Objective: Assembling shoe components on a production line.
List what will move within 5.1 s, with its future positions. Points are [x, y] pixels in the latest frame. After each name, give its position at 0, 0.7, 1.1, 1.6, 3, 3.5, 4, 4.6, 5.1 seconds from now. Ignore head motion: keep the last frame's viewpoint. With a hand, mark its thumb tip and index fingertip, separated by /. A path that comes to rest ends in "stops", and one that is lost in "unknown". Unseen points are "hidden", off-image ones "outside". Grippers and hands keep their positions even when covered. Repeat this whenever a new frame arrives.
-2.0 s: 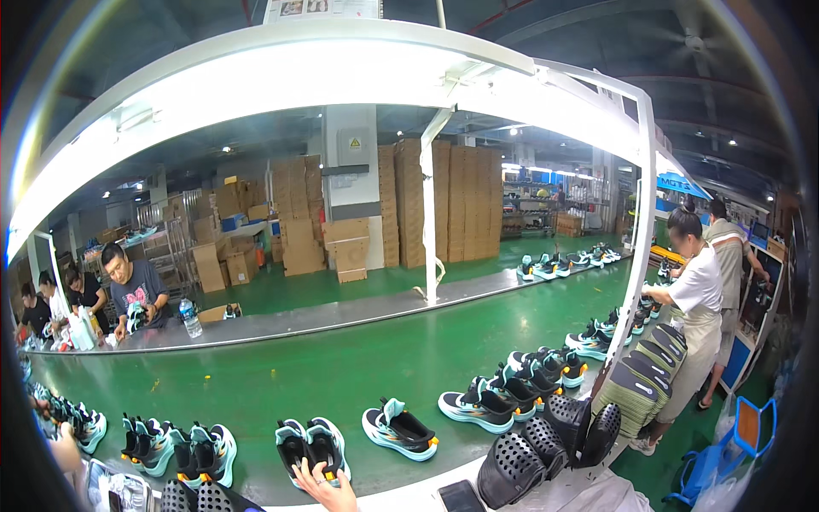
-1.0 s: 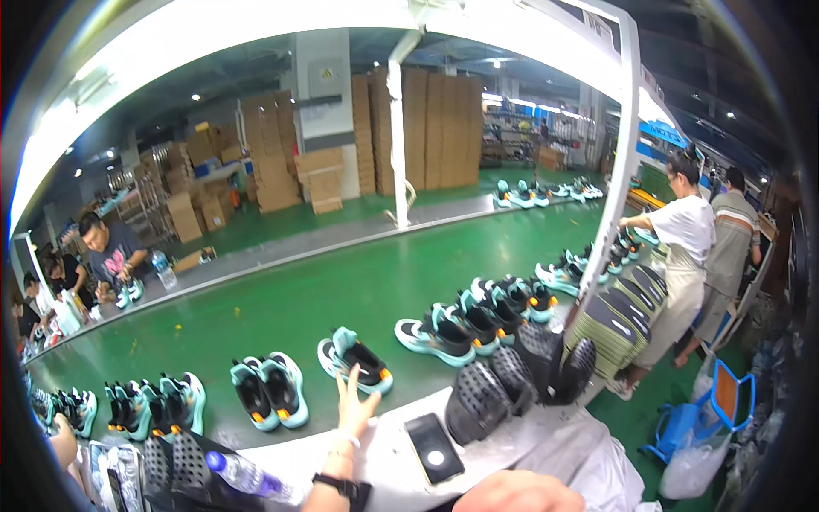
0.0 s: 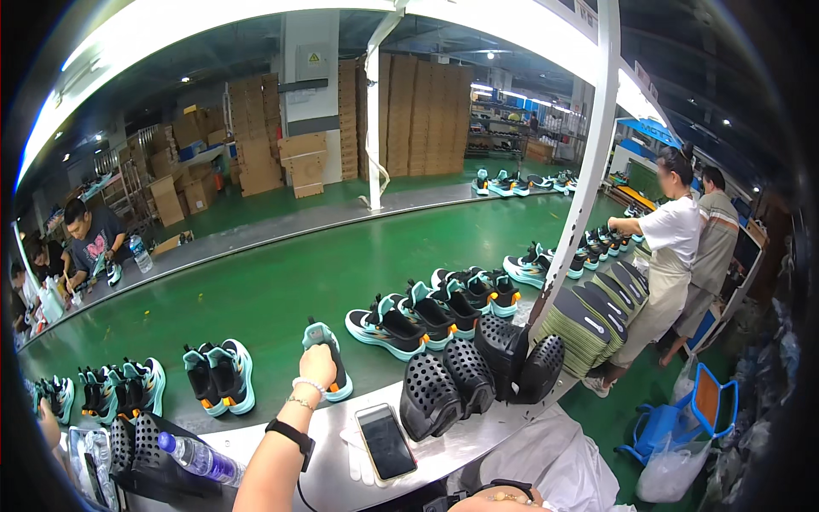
black and turquoise sneaker: [326, 360] [321, 362] [306, 371] [293, 377] [274, 363] [297, 369] [284, 366] stops
black and turquoise sneaker: [385, 330] [385, 330] [385, 330] [385, 330] [385, 330] [385, 330] [385, 330] [327, 364] [319, 365]
black perforated shoe insert: [427, 389] [427, 389] [422, 393] [423, 367] hidden hidden hidden hidden hidden
left hand: [328, 359]/[327, 357] [332, 368]/[332, 371] [322, 383]/[318, 386] [317, 391]/[305, 378] [306, 399]/[292, 387] [317, 400]/[308, 386] [367, 374]/[358, 349] [359, 388]/[338, 377] [347, 396]/[334, 387]
right hand: outside [444, 398]/[468, 391] [418, 403]/[450, 404] [426, 387]/[462, 364] [289, 375]/[296, 374] [421, 402]/[426, 381] [465, 395]/[479, 381] [475, 396]/[482, 386] [464, 400]/[489, 376]

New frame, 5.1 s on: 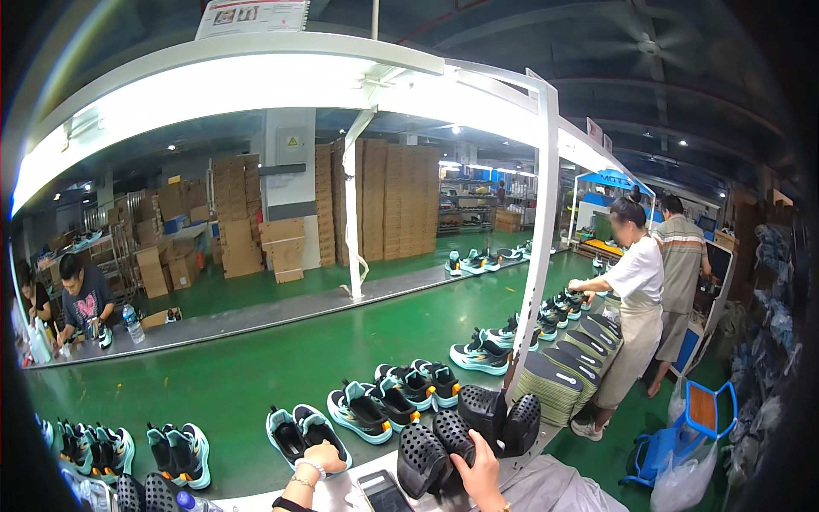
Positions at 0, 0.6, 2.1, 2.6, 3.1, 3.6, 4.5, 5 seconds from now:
black and turquoise sneaker: [321, 435] [311, 439] [292, 438] [265, 443] stops
black and turquoise sneaker: [358, 413] [358, 413] [358, 413] [358, 413] [325, 421] [327, 435] [308, 440] [301, 437]
black perforated shoe insert: [454, 434] [424, 407] hidden hidden hidden hidden hidden hidden
black perforated shoe insert: [421, 456] [421, 456] [421, 456] [421, 456] [421, 456] [421, 456] [429, 454] [344, 437]
left hand: [345, 464]/[332, 458] [336, 470]/[323, 453] [304, 465]/[294, 457] [335, 461]/[317, 440] [358, 445]/[342, 444] [346, 465]/[327, 466] [333, 472]/[326, 452] [333, 469]/[322, 449]
right hand: [453, 456]/[473, 433] [427, 438]/[447, 409] [319, 463]/[316, 454] [427, 463]/[431, 454] [431, 467]/[433, 460] [427, 464]/[427, 458] [424, 466]/[459, 461] [342, 450]/[371, 438]

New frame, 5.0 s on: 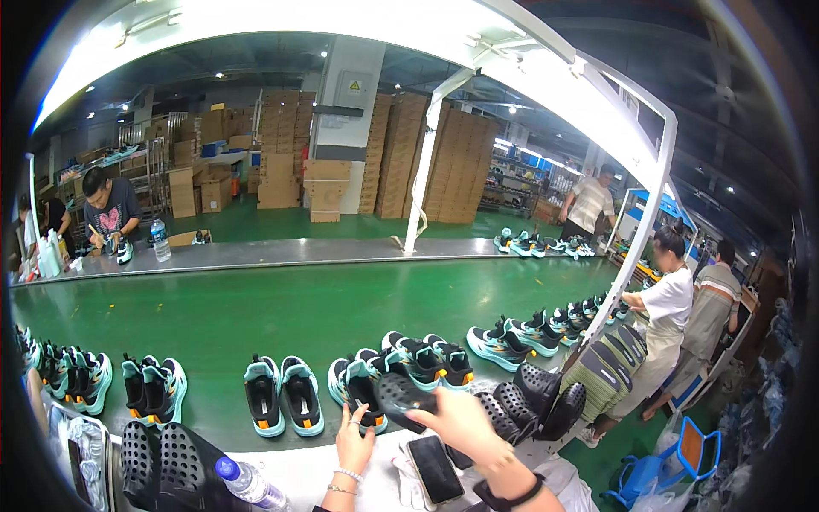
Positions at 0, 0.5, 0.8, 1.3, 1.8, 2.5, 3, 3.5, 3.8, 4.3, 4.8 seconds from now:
black and turquoise sneaker: [357, 394] [334, 392] [336, 391] [333, 395] [291, 390] stops
black and turquoise sneaker: [383, 371] [383, 371] [383, 371] [383, 371] [383, 371] [351, 380] [382, 396] [355, 403] [347, 398] [321, 415] [310, 402]
black perforated shoe insert: [514, 404] [514, 404] [514, 404] [514, 404] [511, 408] [506, 410] [504, 411] [517, 396] [385, 375] [326, 397] hidden
left hand: [371, 430]/[365, 407] [356, 430]/[346, 415] [356, 428]/[344, 411] [344, 419]/[331, 405] [353, 420]/[343, 397] [368, 406]/[346, 399] [386, 425]/[369, 431] [366, 430]/[346, 419] [364, 426]/[343, 410] [343, 439]/[329, 413] [337, 444]/[321, 424]
right hand: [410, 415]/[437, 405] [338, 398]/[341, 398] [333, 387]/[334, 392] [392, 455]/[386, 434] [504, 419]/[505, 412] [503, 424]/[503, 419] [498, 427]/[516, 411] [510, 418]/[538, 399] [395, 404]/[417, 375] [325, 403]/[339, 388] [319, 392]/[319, 396]

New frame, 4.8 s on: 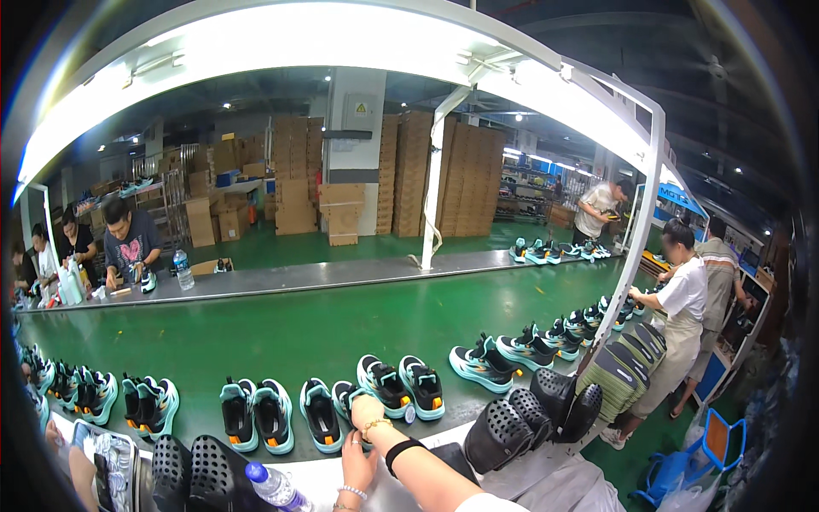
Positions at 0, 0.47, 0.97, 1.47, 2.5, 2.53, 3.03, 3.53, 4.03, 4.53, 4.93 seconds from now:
black and turquoise sneaker: [353, 408] [351, 398] [345, 401] [293, 408] stops
left hand: [375, 450]/[359, 433] [354, 432]/[337, 413] [348, 438]/[353, 442] [372, 439]/[379, 445] [368, 440]/[371, 442] [368, 441]/[371, 442] [367, 439]/[371, 440] [367, 440]/[369, 440] [366, 442]/[367, 442] [362, 442]/[362, 443] [370, 442]/[373, 443]
right hand: [356, 404]/[356, 407] [366, 427]/[360, 419] [375, 470]/[367, 465] [372, 468]/[366, 459] [365, 464]/[364, 447] [366, 464]/[365, 447] [367, 465]/[365, 449] [370, 464]/[368, 450] [366, 464]/[365, 451] [363, 468]/[362, 454] [371, 468]/[367, 455]

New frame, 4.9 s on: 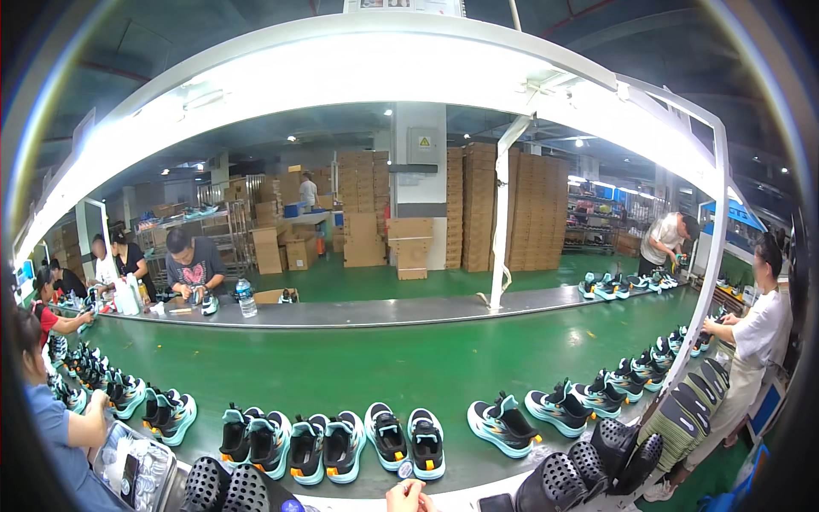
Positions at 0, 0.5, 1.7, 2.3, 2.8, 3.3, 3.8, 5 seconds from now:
round hang tag: [406, 470] [406, 470] [407, 468] [400, 467] [417, 475] [422, 473] [403, 467] [403, 467]
left hand: [420, 484]/[423, 485] [425, 485]/[428, 484] [420, 480]/[415, 472] [407, 477]/[389, 464] [402, 473]/[397, 467] [417, 474]/[408, 469] [441, 477]/[450, 482] [447, 481]/[451, 481]
right hand: [417, 508]/[415, 494] [423, 508]/[421, 496] [431, 510]/[427, 495] [439, 509]/[434, 498] [442, 510]/[435, 501] [446, 508]/[439, 501] [440, 507]/[435, 500] [436, 504]/[434, 501]

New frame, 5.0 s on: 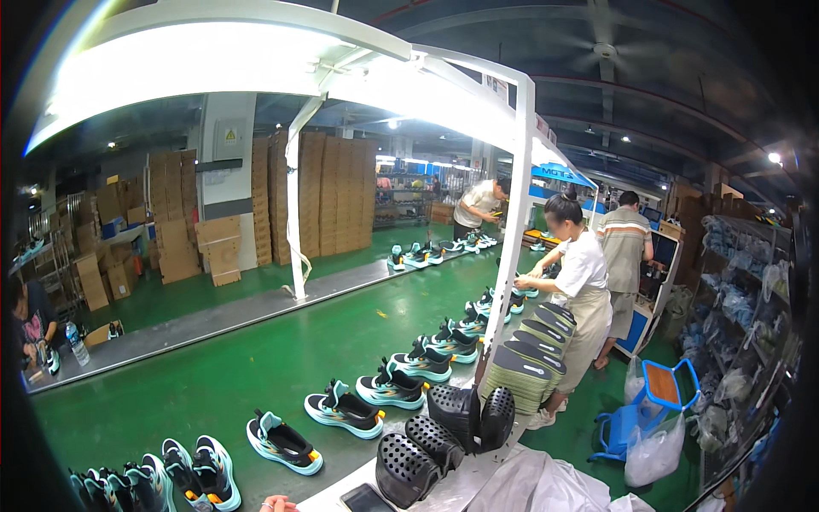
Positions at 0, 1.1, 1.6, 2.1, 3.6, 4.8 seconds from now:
black and turquoise sneaker: [284, 443] [284, 443] [284, 443] [284, 443] [282, 449] [269, 454]

